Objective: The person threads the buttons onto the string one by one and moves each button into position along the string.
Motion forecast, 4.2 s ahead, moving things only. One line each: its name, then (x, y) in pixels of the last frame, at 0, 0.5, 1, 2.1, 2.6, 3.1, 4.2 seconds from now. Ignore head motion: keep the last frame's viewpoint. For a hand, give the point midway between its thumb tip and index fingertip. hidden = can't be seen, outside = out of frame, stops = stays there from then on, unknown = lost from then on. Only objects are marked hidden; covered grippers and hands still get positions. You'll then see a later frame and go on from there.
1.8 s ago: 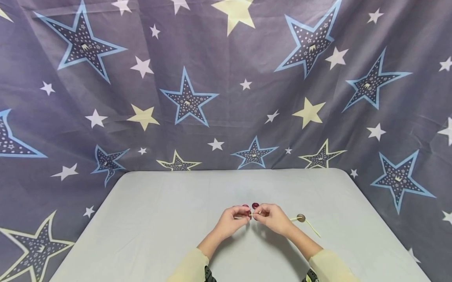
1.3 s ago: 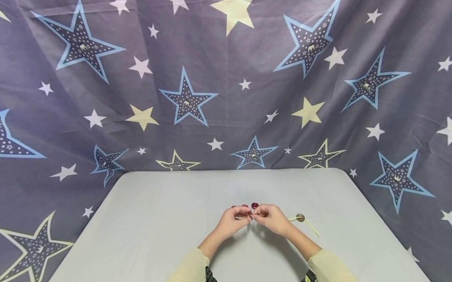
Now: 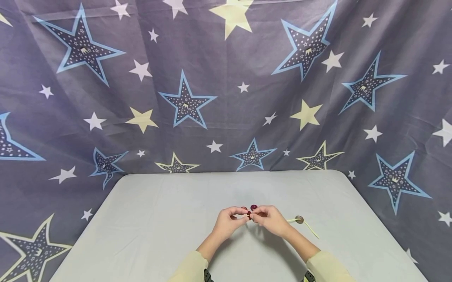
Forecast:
pale yellow string: (290, 221) (289, 221) (290, 221) (290, 221) (291, 221) (293, 220) (254, 219)

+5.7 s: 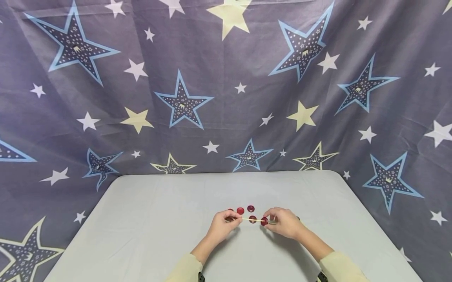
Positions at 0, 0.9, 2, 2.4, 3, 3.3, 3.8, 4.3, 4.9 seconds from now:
dark red button: (264, 222) (269, 222) (277, 221) (280, 221) (282, 220) (282, 220) (285, 219) (287, 220) (290, 220)
right hand: (260, 221) (265, 221) (273, 221) (275, 220) (277, 220) (278, 220) (281, 219) (282, 219) (285, 220)

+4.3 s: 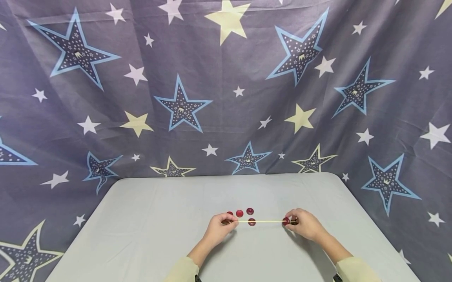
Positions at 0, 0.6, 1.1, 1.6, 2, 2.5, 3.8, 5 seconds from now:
pale yellow string: (275, 222) (276, 222) (276, 223) (276, 224) (276, 225) (277, 226) (252, 225) (258, 227)
right hand: (281, 221) (284, 222) (284, 224) (285, 223) (285, 223) (283, 220) (251, 222) (244, 226)

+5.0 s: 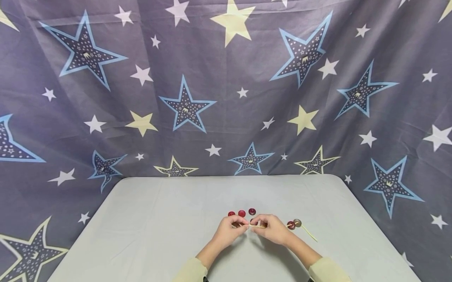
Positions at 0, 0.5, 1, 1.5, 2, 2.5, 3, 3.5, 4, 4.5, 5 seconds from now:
pale yellow string: (260, 227) (266, 223) (269, 220) (271, 219) stops
right hand: (246, 226) (250, 222) (255, 219) (256, 219) stops

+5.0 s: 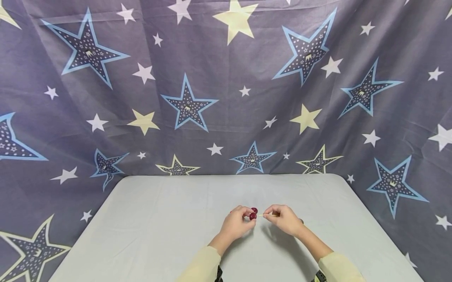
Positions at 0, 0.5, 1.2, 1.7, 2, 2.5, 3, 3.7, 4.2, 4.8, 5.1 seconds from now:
pale yellow string: (273, 215) (273, 215) (271, 215) (270, 217) (270, 217) (269, 217) (269, 217) (269, 217) (268, 217) (268, 217) (307, 226)
right hand: (259, 215) (258, 215) (256, 215) (254, 216) (253, 217) stops

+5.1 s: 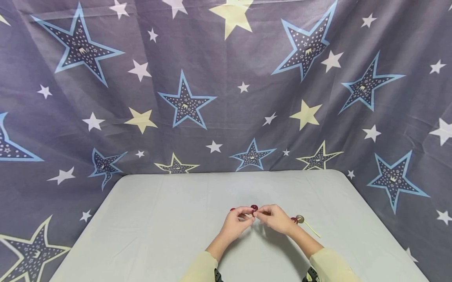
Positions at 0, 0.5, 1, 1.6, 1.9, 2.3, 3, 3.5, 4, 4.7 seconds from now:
pale yellow string: (307, 223) (307, 224) (307, 224) (307, 223) (307, 223) (307, 224) (263, 218) (264, 218) (253, 219) (254, 219)
left hand: (249, 213) (248, 212) (248, 213) (246, 212) (247, 213) (247, 214) (245, 216) (243, 217) stops

